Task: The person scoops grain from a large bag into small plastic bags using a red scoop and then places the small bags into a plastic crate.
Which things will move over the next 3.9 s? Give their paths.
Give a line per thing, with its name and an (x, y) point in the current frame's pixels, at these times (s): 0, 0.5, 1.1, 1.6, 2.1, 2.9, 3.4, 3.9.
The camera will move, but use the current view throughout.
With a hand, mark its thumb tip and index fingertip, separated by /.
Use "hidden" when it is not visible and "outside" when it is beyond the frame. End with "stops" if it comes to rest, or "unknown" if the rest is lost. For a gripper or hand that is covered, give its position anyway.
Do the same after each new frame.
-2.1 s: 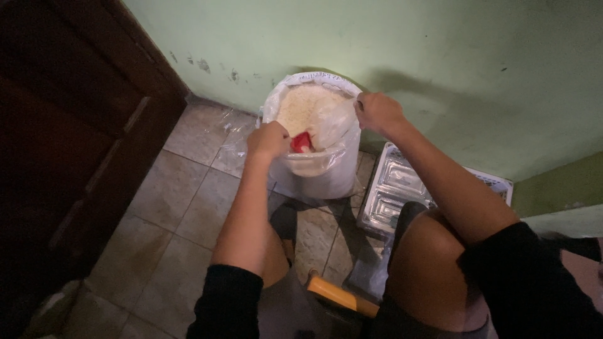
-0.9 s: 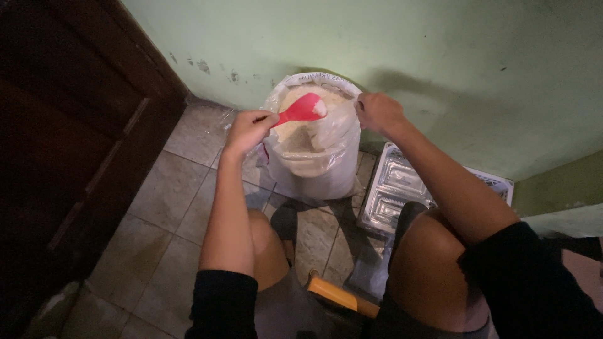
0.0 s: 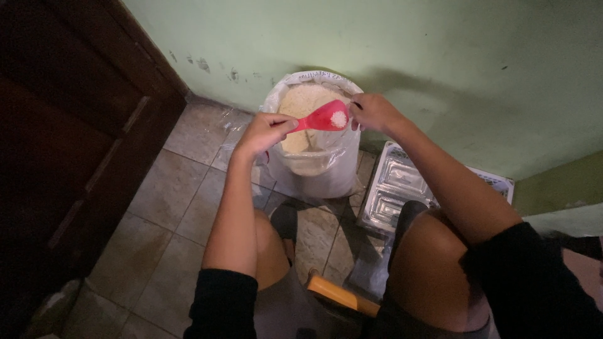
red plastic scoop: (321, 118) (320, 128) (320, 132) (319, 126) (284, 116) (292, 137) (296, 105) (322, 110)
small clear plastic bag of grain: (330, 136) (330, 139) (333, 139) (331, 138) (331, 125) (334, 122) (330, 125) (330, 130)
left hand: (296, 123)/(299, 122) (297, 130)/(297, 129) (299, 135)/(298, 133) (296, 126)/(294, 125) (272, 121)/(273, 122) (278, 136)/(276, 137) (277, 112)/(276, 113) (294, 115)/(296, 112)

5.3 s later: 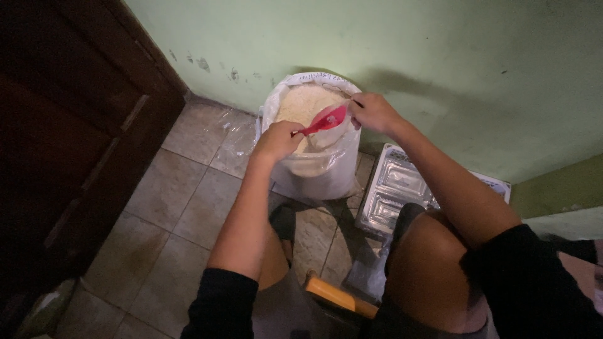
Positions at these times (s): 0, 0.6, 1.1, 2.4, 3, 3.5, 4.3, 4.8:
red plastic scoop: (324, 121) (320, 89) (298, 77) (298, 108) (318, 103) (323, 110) (319, 114) (310, 106)
small clear plastic bag of grain: (331, 131) (340, 101) (340, 109) (339, 122) (332, 129) (331, 125) stops
left hand: (303, 134)/(308, 132) (296, 110)/(303, 103) (285, 105)/(291, 104) (285, 120)/(285, 118) (297, 118)/(302, 117) (304, 122)/(306, 117) (300, 129)/(303, 123) (293, 123)/(294, 118)
right hand: (350, 104)/(351, 115) (367, 60)/(364, 75) (380, 74)/(380, 84) (367, 94)/(371, 101) (349, 104)/(351, 111) (355, 95)/(352, 104) (356, 94)/(354, 101) (355, 97)/(356, 105)

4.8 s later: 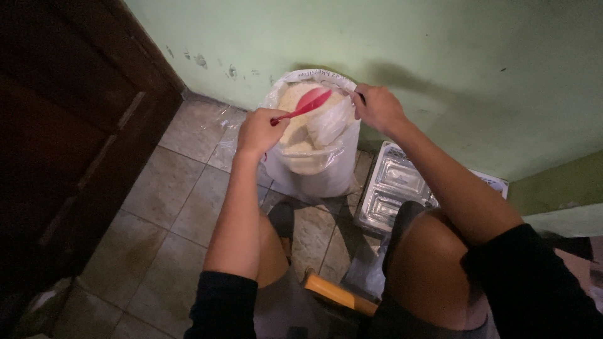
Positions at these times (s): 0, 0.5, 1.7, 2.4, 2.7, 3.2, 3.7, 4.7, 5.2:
red plastic scoop: (308, 104) (298, 140) (263, 140) stops
small clear plastic bag of grain: (330, 121) (334, 124) (325, 138) (323, 142) (320, 141) (333, 136) (337, 136) (323, 128) (323, 132)
left hand: (290, 121)/(292, 116) (285, 138)/(286, 135) (314, 131)/(315, 133) (309, 134)/(311, 136) (303, 139)/(306, 139) (322, 139)/(316, 135) (321, 138)/(317, 130) (303, 119)/(306, 127) (304, 126)/(307, 131)
right hand: (354, 95)/(354, 104) (356, 102)/(355, 111) (338, 127)/(338, 132) (336, 128)/(333, 133) (333, 130)/(332, 136) (351, 120)/(350, 125) (357, 122)/(355, 130) (344, 119)/(351, 117) (338, 124)/(347, 120)

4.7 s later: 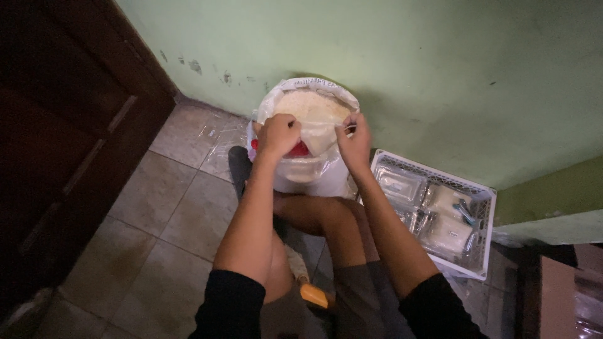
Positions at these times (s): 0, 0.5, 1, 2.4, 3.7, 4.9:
small clear plastic bag of grain: (318, 134) (317, 138) (317, 137) (313, 135) (323, 119) (318, 121)
left hand: (298, 124)/(301, 132) (299, 132)/(301, 137) (301, 134)/(303, 142) (291, 127)/(290, 132) (300, 103)/(305, 108) (299, 137)/(297, 120)
right hand: (338, 126)/(346, 123) (333, 130)/(341, 126) (331, 125)/(339, 119) (332, 133)/(337, 129) (358, 91)/(352, 84) (322, 146)/(331, 126)

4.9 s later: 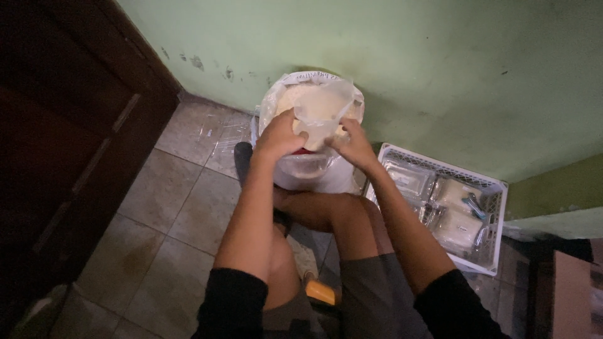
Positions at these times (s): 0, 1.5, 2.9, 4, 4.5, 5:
left hand: (303, 135)/(300, 117) (304, 108)/(302, 110) (302, 106)/(303, 95) (292, 107)/(288, 109) (294, 99)/(287, 102) (284, 102)/(282, 110)
right hand: (326, 143)/(335, 122) (340, 108)/(335, 112) (327, 98)/(327, 89) (344, 101)/(346, 94) (344, 95)/(345, 91) (355, 85)/(350, 88)

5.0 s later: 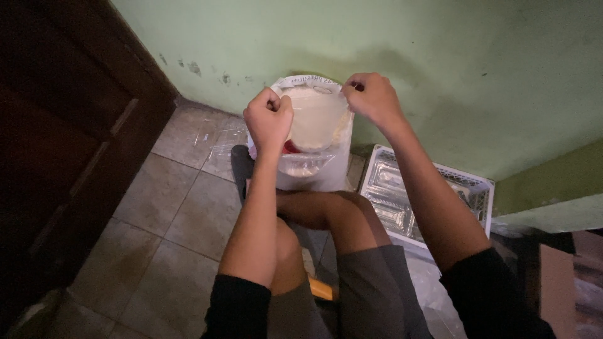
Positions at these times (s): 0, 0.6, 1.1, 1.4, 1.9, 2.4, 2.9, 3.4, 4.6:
small clear plastic bag of grain: (316, 120) (318, 120) (317, 116) (312, 106) (312, 104) (314, 114) (320, 120) stops
left hand: (282, 101)/(279, 110) (308, 139)/(299, 130) (307, 111)/(304, 121) (304, 94)/(294, 114) (309, 88)/(297, 111) (303, 88)/(268, 68) (335, 141)/(318, 102) (337, 118)/(315, 113) (335, 106)/(315, 101)
right hand: (349, 85)/(344, 88) (327, 130)/(327, 128) (352, 112)/(355, 112) (347, 123)/(332, 129) (342, 109)/(310, 116) (341, 117)/(315, 121) (338, 115)/(313, 115) (322, 91)/(321, 100) (329, 103)/(333, 102)

